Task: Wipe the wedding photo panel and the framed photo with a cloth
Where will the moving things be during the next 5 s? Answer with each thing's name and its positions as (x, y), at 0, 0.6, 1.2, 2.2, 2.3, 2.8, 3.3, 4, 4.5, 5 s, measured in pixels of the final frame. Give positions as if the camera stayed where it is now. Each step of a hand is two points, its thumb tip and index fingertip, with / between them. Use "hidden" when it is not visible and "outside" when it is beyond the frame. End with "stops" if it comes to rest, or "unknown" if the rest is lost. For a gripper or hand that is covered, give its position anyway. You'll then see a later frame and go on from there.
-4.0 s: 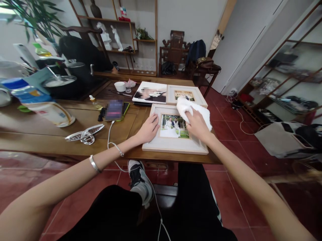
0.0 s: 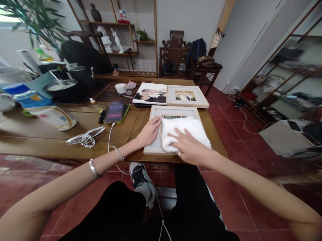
white cloth: (184, 133) (194, 116) (173, 134) (167, 108) (170, 109) (205, 102) (200, 119) (197, 112) (202, 138) (197, 115)
right hand: (179, 150)/(168, 145) (181, 126)/(176, 117) (163, 153)/(157, 146) (166, 116)/(158, 116) (169, 118)/(160, 118) (210, 112)/(201, 109) (196, 132)/(188, 128) (190, 121)/(184, 114) (197, 155)/(185, 149) (188, 125)/(182, 118)

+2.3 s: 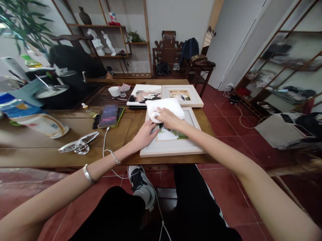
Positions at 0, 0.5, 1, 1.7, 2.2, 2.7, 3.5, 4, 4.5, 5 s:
white cloth: (165, 110) (199, 101) (195, 118) (192, 111) (197, 137) (192, 115) (190, 134) (186, 113) (191, 137) (187, 117)
right hand: (164, 119)/(156, 119) (204, 111)/(195, 108) (192, 131)/(184, 128) (186, 121)/(180, 114) (194, 155)/(181, 149) (184, 124)/(178, 118) (185, 150)/(174, 145) (178, 125)/(171, 120) (187, 155)/(175, 149) (182, 127)/(173, 123)

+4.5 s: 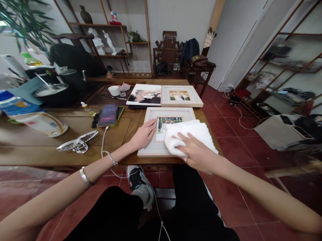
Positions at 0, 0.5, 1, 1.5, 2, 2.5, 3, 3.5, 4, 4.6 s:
white cloth: (190, 137) (186, 117) (191, 128) (186, 117) (188, 134) (184, 120) (187, 130) (182, 121) (182, 134) (179, 127)
right hand: (185, 155)/(173, 149) (181, 127)/(172, 122) (202, 140)/(180, 138) (184, 132)/(174, 130) (181, 148)/(171, 141) (177, 134)/(168, 129) (177, 142)/(170, 135) (175, 134)/(166, 130) (175, 147)/(165, 141) (170, 141)/(164, 138)

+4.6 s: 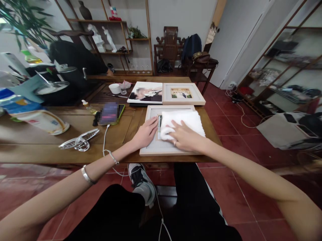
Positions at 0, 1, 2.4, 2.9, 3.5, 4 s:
white cloth: (182, 125) (181, 123) (186, 137) (196, 109) (185, 108) (205, 125)
right hand: (172, 139)/(166, 136) (170, 137)/(163, 136) (180, 156)/(169, 152) (192, 116)/(189, 109) (187, 117)/(175, 117) (205, 137)/(191, 135)

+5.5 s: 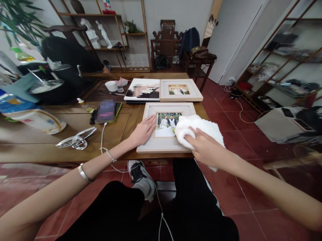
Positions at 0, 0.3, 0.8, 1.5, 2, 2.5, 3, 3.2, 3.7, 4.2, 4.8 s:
white cloth: (199, 133) (192, 105) (199, 137) (185, 106) (191, 135) (184, 105) (186, 138) (183, 117) (182, 127) (181, 116) (181, 130)
right hand: (198, 147)/(184, 138) (188, 115)/(179, 107) (199, 153)/(182, 151) (181, 117)/(172, 113) (192, 151)/(174, 147) (179, 116)/(169, 112) (185, 157)/(169, 153) (179, 129)/(167, 122) (179, 141)/(166, 139) (179, 129)/(165, 123) (178, 143)/(167, 142)

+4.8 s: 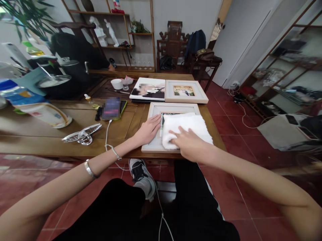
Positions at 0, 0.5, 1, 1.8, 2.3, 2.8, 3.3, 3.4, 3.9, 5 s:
white cloth: (186, 131) (189, 114) (171, 122) (203, 122) (165, 105) (201, 107) (197, 107) (197, 108) (206, 133) (206, 142)
left hand: (161, 125)/(164, 118) (161, 124)/(164, 117) (150, 116)/(155, 109) (159, 123)/(163, 118) (162, 126)/(163, 122) (162, 127)/(163, 118) stops
right hand: (183, 144)/(171, 143) (184, 125)/(172, 117) (161, 139)/(155, 134) (203, 132)/(193, 123) (164, 112)/(154, 113) (199, 112)/(188, 113) (196, 116)/(186, 113) (197, 117)/(186, 115) (207, 147)/(191, 144) (207, 159)/(190, 153)

